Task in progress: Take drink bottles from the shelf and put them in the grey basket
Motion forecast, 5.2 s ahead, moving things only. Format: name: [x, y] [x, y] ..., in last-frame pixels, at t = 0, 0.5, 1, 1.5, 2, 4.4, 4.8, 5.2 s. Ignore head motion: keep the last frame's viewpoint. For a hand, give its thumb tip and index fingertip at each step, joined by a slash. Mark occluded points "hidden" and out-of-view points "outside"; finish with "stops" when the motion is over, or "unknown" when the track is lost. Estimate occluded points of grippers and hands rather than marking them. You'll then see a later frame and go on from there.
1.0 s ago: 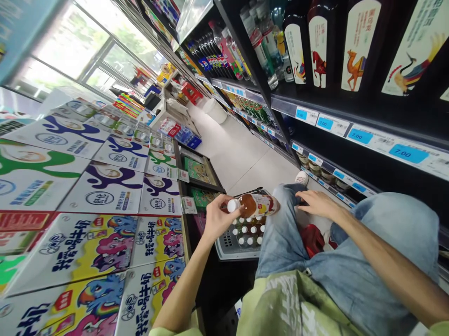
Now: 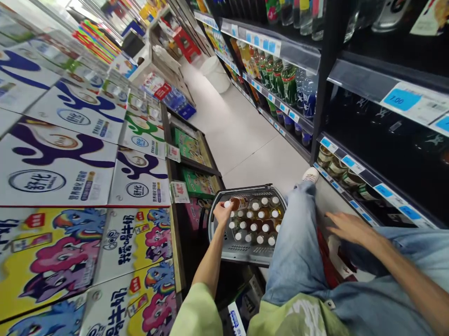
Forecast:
brown tea bottle with white cap: [236, 203] [240, 206] [244, 203] stops
clear drink bottle with orange label: hidden hidden hidden hidden outside hidden [348, 177] [329, 205]
left hand: [232, 203]/[228, 205] [239, 206]/[234, 209] [245, 203]/[241, 205] [244, 195]/[240, 197] [261, 215]/[263, 214] [303, 189]/[300, 187] stops

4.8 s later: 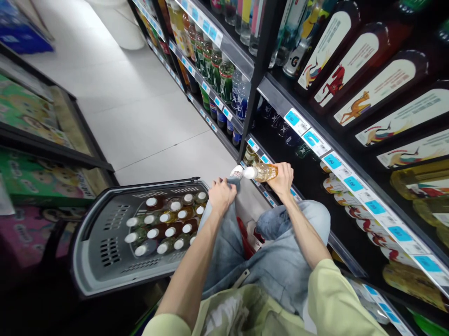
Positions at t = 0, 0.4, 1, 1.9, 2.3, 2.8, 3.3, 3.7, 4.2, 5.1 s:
clear drink bottle with orange label: [263, 173] [251, 194] [237, 212] [238, 210] [238, 209] [240, 210] [240, 211] [240, 210] [240, 210] [238, 214]
right hand: [268, 172]/[271, 168] [240, 205]/[244, 194] [238, 198]/[230, 214] [239, 194]/[228, 209] [241, 194]/[227, 208] [245, 191]/[227, 208] [245, 191]/[226, 207] [245, 191]/[226, 207] [245, 191]/[226, 206] [238, 198]/[225, 210]

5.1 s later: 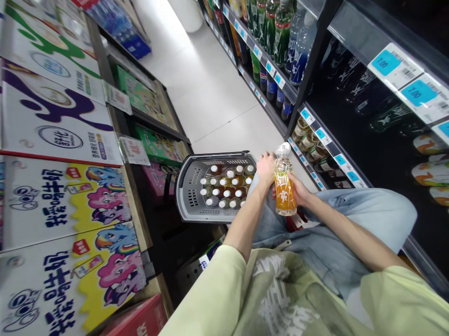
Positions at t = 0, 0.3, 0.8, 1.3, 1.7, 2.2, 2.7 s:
right hand: [285, 171]/[270, 180] [286, 176]/[274, 182] [278, 179]/[275, 176] [287, 167]/[270, 180] stops

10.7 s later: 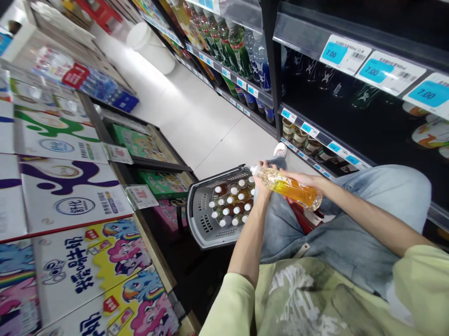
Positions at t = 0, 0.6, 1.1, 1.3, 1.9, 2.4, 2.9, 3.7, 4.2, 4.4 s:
clear drink bottle with orange label: [289, 188] [289, 188] [289, 191] [292, 200] [290, 228] [292, 228] [260, 232] [228, 241] [237, 227] [245, 222]
left hand: [272, 166]/[271, 166] [271, 169]/[271, 166] [274, 167]/[274, 165] [273, 171]/[272, 166] [250, 227]/[254, 222] [264, 226]/[263, 238] [227, 237]/[229, 254] [217, 238]/[217, 245] [229, 226]/[228, 232] [236, 226]/[236, 229]
right hand: [279, 170]/[279, 193] [277, 169]/[277, 195] [280, 173]/[279, 196] [277, 183]/[281, 207] [285, 241]/[278, 221] [292, 240]/[278, 220] [304, 185]/[300, 180] stops

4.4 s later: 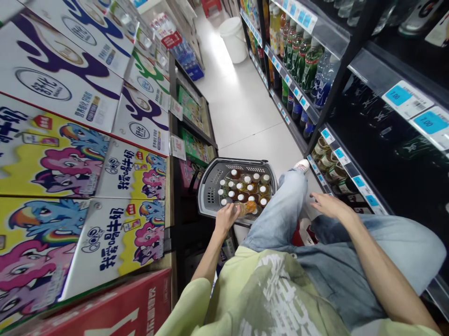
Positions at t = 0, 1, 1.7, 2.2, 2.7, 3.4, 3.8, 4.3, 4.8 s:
clear drink bottle with orange label: [245, 208] [244, 205] [254, 210] [257, 208] [255, 212] [255, 212] [250, 206] [242, 199] [242, 199]
left hand: [237, 207]/[235, 209] [240, 200]/[238, 201] [256, 212]/[257, 208] [255, 218]/[262, 213] [250, 224]/[259, 218] [244, 232]/[251, 219] [279, 202]/[281, 193] [308, 179]/[305, 175] [307, 176]/[304, 174]
right hand: [311, 203]/[311, 198] [311, 203]/[311, 198] [311, 203]/[310, 198] [311, 202]/[311, 197] [310, 203]/[311, 197] [310, 202]/[310, 196] [310, 200]/[310, 195] [315, 198]/[312, 192] [318, 189]/[312, 185]

